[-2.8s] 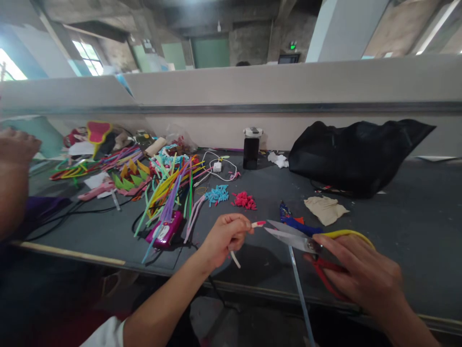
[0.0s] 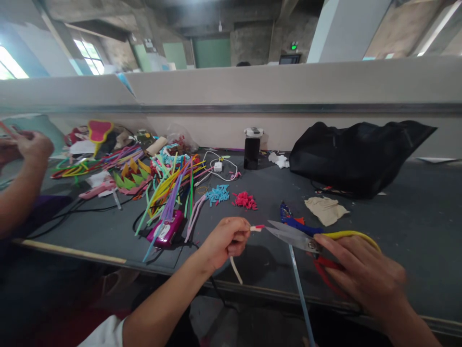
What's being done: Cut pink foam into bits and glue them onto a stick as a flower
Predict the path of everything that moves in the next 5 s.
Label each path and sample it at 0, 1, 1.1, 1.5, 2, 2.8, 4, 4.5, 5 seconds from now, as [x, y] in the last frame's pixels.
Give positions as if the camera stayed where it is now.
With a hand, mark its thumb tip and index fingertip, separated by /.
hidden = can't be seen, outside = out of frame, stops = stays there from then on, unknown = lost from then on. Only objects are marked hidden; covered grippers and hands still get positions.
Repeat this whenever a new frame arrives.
scissors with red and yellow handles: [316, 249] [312, 251] [317, 247] [362, 229] [378, 243] [384, 246] stops
blue hot glue gun: [292, 223] [292, 223] [292, 223] [292, 223] [292, 223] [290, 224] [291, 225] [307, 219] [308, 241]
cream stick with pink foam tip: [250, 229] [250, 233] [248, 227] [243, 223] [246, 221] [266, 228] [259, 221] [245, 216] [249, 218]
left hand: [249, 231]/[244, 235] [248, 233]/[237, 237] [247, 228]/[239, 234] [246, 220]/[249, 224] [251, 222]/[252, 222] [266, 232]/[271, 236] [261, 223]/[262, 232] [246, 219]/[248, 222] [253, 216]/[250, 223]
right hand: [325, 257]/[314, 239] [324, 259]/[310, 243] [328, 253]/[319, 237] [354, 237]/[364, 230] [374, 243]/[382, 246] [301, 226]/[294, 216] [303, 235]/[297, 219] [301, 230]/[302, 220] [295, 247]/[296, 245]

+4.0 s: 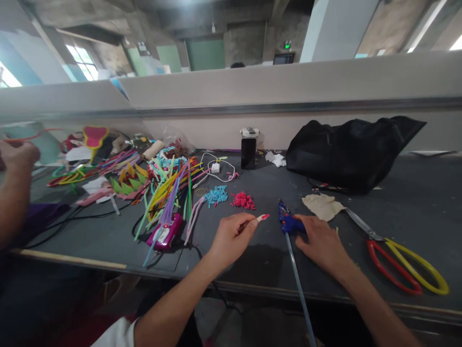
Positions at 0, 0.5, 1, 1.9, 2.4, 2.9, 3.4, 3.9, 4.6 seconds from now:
blue hot glue gun: [289, 223] [305, 216] [306, 238] [304, 239] [303, 239] [302, 239] [302, 239] [304, 231] [292, 222]
cream stick with pink foam tip: [256, 221] [243, 216] [247, 218] [251, 221] [251, 221] [251, 221] [251, 221] [250, 220] [231, 212]
left hand: [259, 222]/[260, 232] [244, 219]/[246, 222] [251, 216]/[248, 223] [253, 219]/[251, 226] [253, 219]/[252, 227] [253, 220]/[251, 227] [253, 220]/[251, 227] [253, 220]/[249, 227] [234, 210]/[232, 216]
right hand: [301, 232]/[295, 217] [299, 228]/[300, 218] [293, 245]/[294, 243] [289, 246]/[294, 247] [289, 247]/[292, 242] [288, 247]/[292, 244] [289, 246]/[292, 243] [293, 233]/[300, 229] [298, 232]/[295, 222]

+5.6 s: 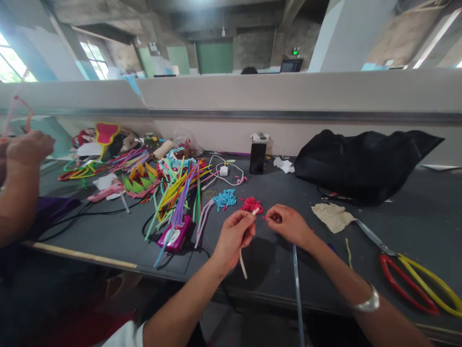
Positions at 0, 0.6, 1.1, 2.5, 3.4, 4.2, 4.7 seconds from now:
cream stick with pink foam tip: [251, 217] [263, 224] [264, 224] [275, 229] [276, 231] [274, 227] [272, 225]
small pink foam bit: [267, 219] [279, 231] [278, 228] [285, 224] [285, 226] [283, 218] [280, 214]
left hand: [255, 215]/[253, 221] [277, 226]/[271, 232] [277, 225]/[271, 234] [281, 227]/[277, 234] [281, 229]/[277, 235] [278, 225]/[277, 231] [276, 223]/[276, 229]
right hand: [269, 220]/[269, 222] [286, 230]/[284, 233] [282, 228]/[279, 232] [291, 226]/[289, 230] [290, 227]/[288, 231] [299, 225]/[297, 225] [298, 226]/[295, 225]

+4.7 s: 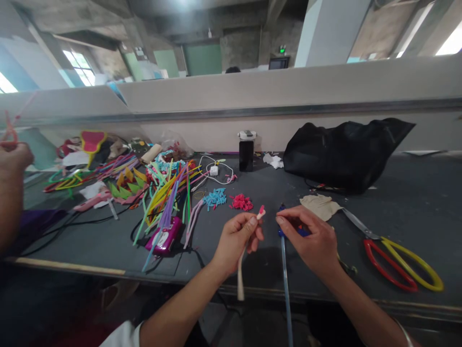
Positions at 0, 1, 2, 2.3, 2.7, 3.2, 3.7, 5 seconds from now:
blue hot glue gun: [285, 227] [286, 226] [302, 228] [301, 228] [301, 229] [301, 229] [301, 228] [276, 231]
cream stick with pink foam tip: [256, 221] [248, 215] [247, 214] [249, 216] [250, 216] [250, 216] [250, 217] [230, 210]
left hand: [259, 218]/[260, 224] [251, 214]/[253, 221] [251, 213]/[251, 221] [252, 214]/[252, 222] [252, 216]/[253, 223] [253, 216]/[254, 223] [253, 216]/[254, 223] [232, 209]/[235, 216]
right hand: [280, 219]/[278, 219] [299, 236]/[292, 225] [290, 237]/[290, 234] [289, 241]/[290, 234] [290, 241]/[292, 235] [288, 241]/[291, 236] [287, 240]/[292, 239] [273, 209]/[271, 209]

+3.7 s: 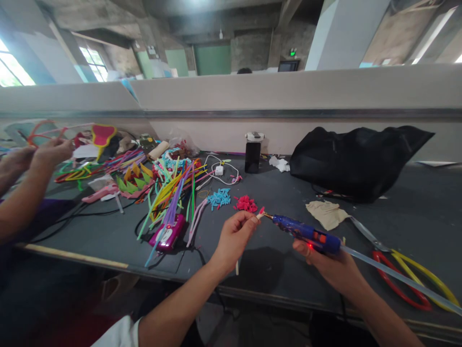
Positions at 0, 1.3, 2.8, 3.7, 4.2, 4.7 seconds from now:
blue hot glue gun: [308, 234] [283, 235] stops
cream stick with pink foam tip: [256, 219] [236, 210] [244, 221] [262, 224] [265, 227] [265, 228]
small pink foam bit: hidden hidden [266, 224] [277, 226] stops
left hand: [259, 218]/[259, 226] [238, 210]/[240, 217] [264, 224]/[258, 229] [266, 224]/[265, 232] [269, 229]/[269, 234] [269, 230]/[269, 234]
right hand: [293, 245]/[297, 244] [278, 212]/[276, 212] [268, 227]/[264, 223] [282, 226]/[282, 229] stops

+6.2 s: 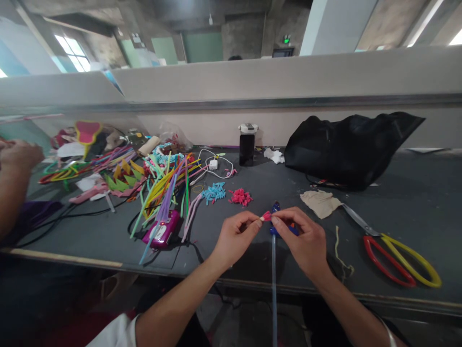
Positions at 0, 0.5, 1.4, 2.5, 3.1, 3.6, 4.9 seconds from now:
blue hot glue gun: [276, 227] [276, 227] [277, 222] [310, 209] [300, 228] stops
cream stick with pink foam tip: [259, 221] [259, 221] [249, 212] [245, 209] [248, 210] stops
left hand: [263, 223]/[263, 228] [263, 223]/[264, 228] [252, 211]/[254, 218] [247, 210]/[248, 215] [249, 211]/[250, 217] stops
right hand: [276, 219]/[273, 220] [275, 219]/[273, 222] [288, 223]/[282, 212] [306, 221]/[295, 213] [286, 237]/[286, 235] stops

